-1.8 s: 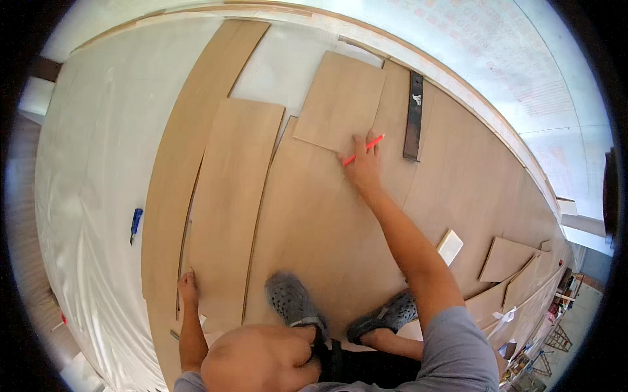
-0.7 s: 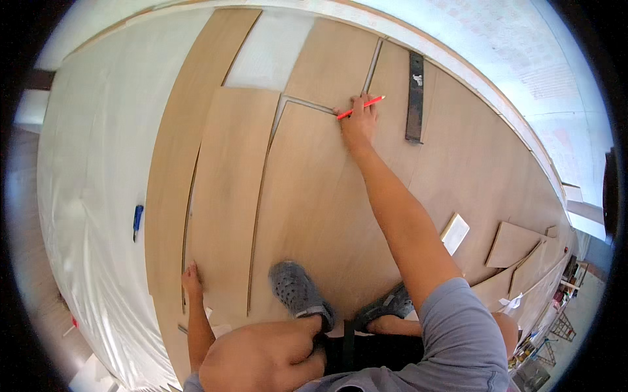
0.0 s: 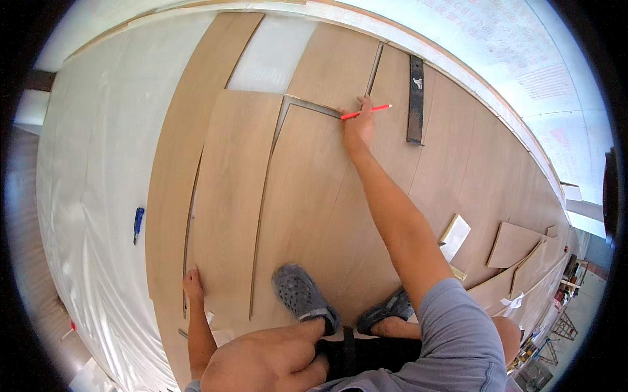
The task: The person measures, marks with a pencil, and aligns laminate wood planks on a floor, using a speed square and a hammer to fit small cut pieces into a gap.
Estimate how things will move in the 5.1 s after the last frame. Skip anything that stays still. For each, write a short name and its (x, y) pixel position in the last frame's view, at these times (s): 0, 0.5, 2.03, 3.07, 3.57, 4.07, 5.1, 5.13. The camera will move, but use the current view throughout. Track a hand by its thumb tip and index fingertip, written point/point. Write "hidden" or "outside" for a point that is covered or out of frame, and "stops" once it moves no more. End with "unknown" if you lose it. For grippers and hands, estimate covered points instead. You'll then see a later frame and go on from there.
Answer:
red pencil: (366, 112) (345, 76) (490, 285) (512, 260) (517, 248) (512, 236) (509, 171) (504, 176)
short wide laminate offcut: (334, 67) (321, 60) (511, 265) (529, 234) (528, 216) (528, 206) (525, 171) (525, 171)
small laminate offcut: hidden (535, 251) (535, 251) (531, 264) (534, 245) (534, 233) (524, 201) (524, 201)
left hand: (195, 266)/(197, 281) (185, 269)/(189, 270) (275, 179)/(263, 170) (420, 213)/(411, 204) (422, 215)/(414, 207) (419, 215)/(412, 207) stops
right hand: (347, 108)/(362, 102) (334, 75)/(334, 78) (479, 291)/(482, 286) (516, 249)/(513, 253) (520, 237)/(516, 240) (517, 218)/(512, 226) (509, 166)/(504, 164) (505, 173)/(500, 172)

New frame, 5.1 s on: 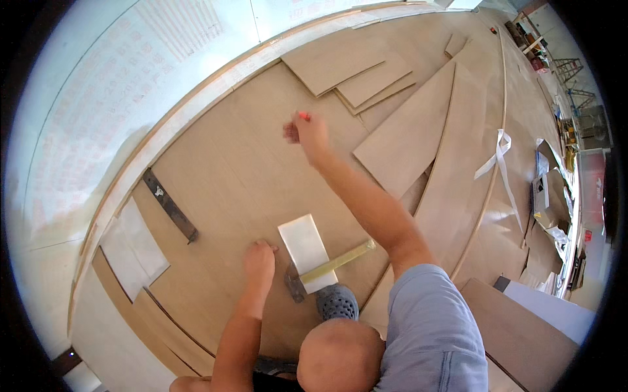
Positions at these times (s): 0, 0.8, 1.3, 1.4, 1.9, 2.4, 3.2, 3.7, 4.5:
red pencil: (304, 117) (444, 256) (457, 226) (458, 203) (383, 230) (416, 187) (185, 264) (157, 286) (140, 250)
long laminate plank: (456, 176) (439, 200) (435, 209) (417, 209) (381, 215) (261, 283) (203, 348) (195, 365) (201, 365)
left hand: (275, 247)/(266, 250) (265, 253)/(256, 253) (254, 281)/(249, 284) (280, 282)/(282, 281) (257, 267)/(262, 263) (162, 312)/(172, 310) outside outside (257, 391)/(260, 390)
right hand: (299, 115)/(296, 121) (428, 247)/(438, 252) (454, 223)/(454, 224) (454, 197)/(449, 198) (383, 227)/(378, 227) (418, 174)/(410, 172) (188, 273)/(191, 268) (160, 290)/(163, 287) (137, 254)/(140, 256)

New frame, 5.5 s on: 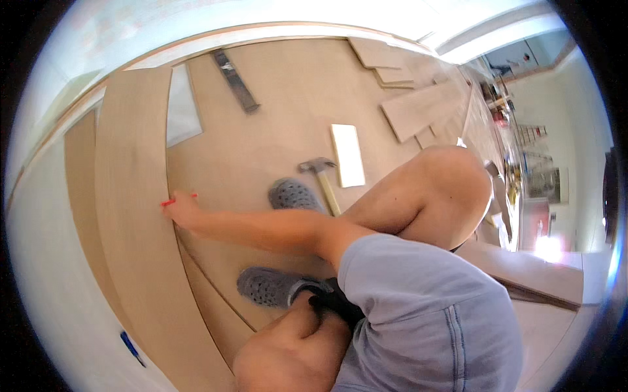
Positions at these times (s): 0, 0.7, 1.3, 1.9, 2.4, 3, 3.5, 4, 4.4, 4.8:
red pencil: (179, 200) (380, 94) (417, 136) (424, 143) (414, 157) (431, 186) (443, 206) (433, 145) (430, 144) (435, 153)
long laminate plank: (137, 220) (319, 101) (395, 108) (431, 106) (436, 114) (450, 139) (452, 165) (458, 154) stops
long laminate plank: hidden hidden hidden (440, 125) (416, 101) (449, 121) (453, 139) (474, 112) stops
left hand: (174, 351)/(174, 352) (122, 239)/(127, 231) (239, 100)/(237, 109) (364, 134)/(359, 138) (388, 142)/(381, 144) (413, 186)/(405, 186) (399, 145)/(396, 149) (395, 128)/(393, 110) (403, 134)/(396, 117) (402, 142)/(397, 129)
right hand: (167, 208)/(170, 205) (367, 104)/(367, 107) (412, 124)/(409, 128) (417, 137)/(420, 139) (411, 147)/(409, 154) (434, 184)/(427, 187) (444, 201)/(442, 209) (429, 140)/(430, 144) (424, 136)/(424, 144) (430, 148)/(430, 154)

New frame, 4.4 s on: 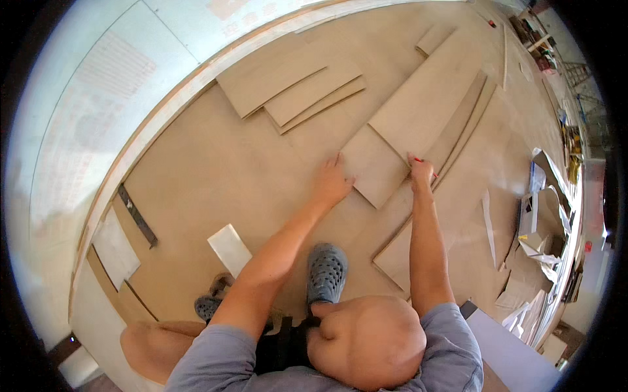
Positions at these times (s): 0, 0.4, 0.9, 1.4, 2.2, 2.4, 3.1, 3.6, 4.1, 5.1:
red pencil: (423, 165) (423, 190) (348, 223) (390, 153) (143, 238) (139, 248) (137, 245) (126, 247) (129, 252) (128, 264)
medium-long laminate plank: (429, 98) (430, 115) (367, 144) (210, 226) (156, 319) (160, 319) (162, 307) (159, 303) (160, 298) (138, 327)
medium laminate plank: hidden hidden hidden hidden (169, 334) (169, 334) (169, 334) (169, 334) (169, 334) (187, 322)
left hand: (352, 180)/(340, 154) (350, 197)/(342, 176) (261, 196)/(267, 195) (146, 261)/(157, 259) (209, 366)/(217, 362) (227, 368)/(233, 362) (209, 363)/(214, 360) (201, 362)/(207, 359) (204, 362)/(209, 358) outside/(165, 390)
right hand: (410, 155)/(414, 165) (413, 184)/(414, 193) (340, 213)/(337, 219) (384, 148)/(378, 147) (150, 247)/(153, 245) (144, 255)/(145, 253) (133, 244)/(137, 242) (128, 253)/(132, 251) (132, 257)/(134, 256) (131, 270)/(132, 265)

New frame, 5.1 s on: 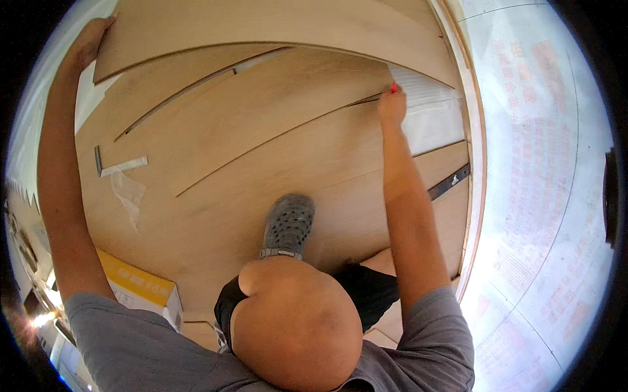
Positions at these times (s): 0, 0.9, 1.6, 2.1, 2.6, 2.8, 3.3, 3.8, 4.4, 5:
red pencil: (394, 88) (411, 108) (427, 234) (412, 216) (399, 211) (417, 189) (424, 148) (432, 144) (439, 148) (417, 177)
medium-long laminate plank: (285, 20) (295, 17) (315, 76) (313, 82) (314, 73) stops
medium laminate plank: (260, 116) (272, 114) (307, 184) (307, 176) (320, 171) (339, 155) (355, 132) (361, 131) (353, 132) (361, 133)
left hand: (116, 14)/(121, 24) (132, 3)/(134, 18) (166, 102)/(167, 112) (174, 120)/(169, 132) (193, 183)/(184, 186) (215, 188)/(207, 182) (251, 156)/(242, 151) (264, 155)/(250, 154) (272, 157)/(256, 156) (271, 156)/(253, 156)
right hand: (386, 88)/(387, 87) (394, 94)/(396, 100) (432, 214)/(429, 216) (424, 202)/(420, 202) (410, 192)/(408, 193) (426, 170)/(423, 171) (422, 140)/(415, 158) (431, 137)/(425, 152) (434, 142)/(425, 154) (428, 173)/(420, 170)

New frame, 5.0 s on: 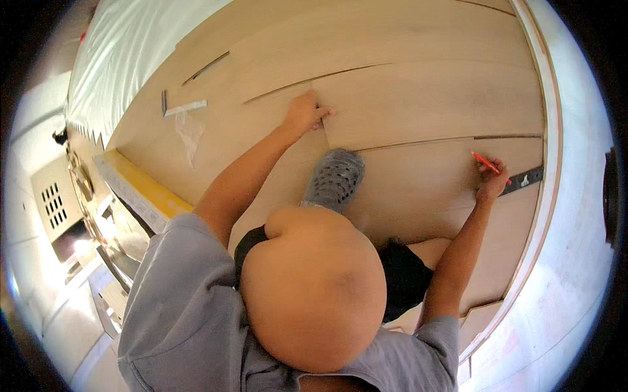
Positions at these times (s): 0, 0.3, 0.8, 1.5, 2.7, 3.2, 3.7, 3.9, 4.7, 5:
red pencil: (487, 164) (490, 164) (494, 163) (436, 160) (351, 111) (421, 215) (429, 266) (423, 279) (378, 279) (390, 274)
medium-long laminate plank: (378, 34) (378, 34) (361, 33) (393, 45) (367, 38) (456, 171) (460, 242) (454, 252) (452, 294) (461, 286)
medium laminate plank: (432, 103) (428, 100) (498, 118) stops
left hand: (334, 110)/(316, 108) (328, 94)/(316, 100) (316, 85)/(309, 89) (252, 59)/(252, 65) (171, 93)/(174, 90) (298, 28)/(300, 31) (429, 109)/(423, 110) (437, 155)/(432, 153) (454, 240)/(460, 233) (454, 157)/(464, 142)
right hand: (498, 162)/(490, 157) (502, 161)/(492, 155) (504, 159)/(495, 152) (446, 147)/(436, 140) (349, 81)/(348, 92) (445, 201)/(439, 200) (451, 267)/(446, 264) (440, 281)/(436, 279) (378, 252)/(383, 266) (384, 250)/(392, 260)

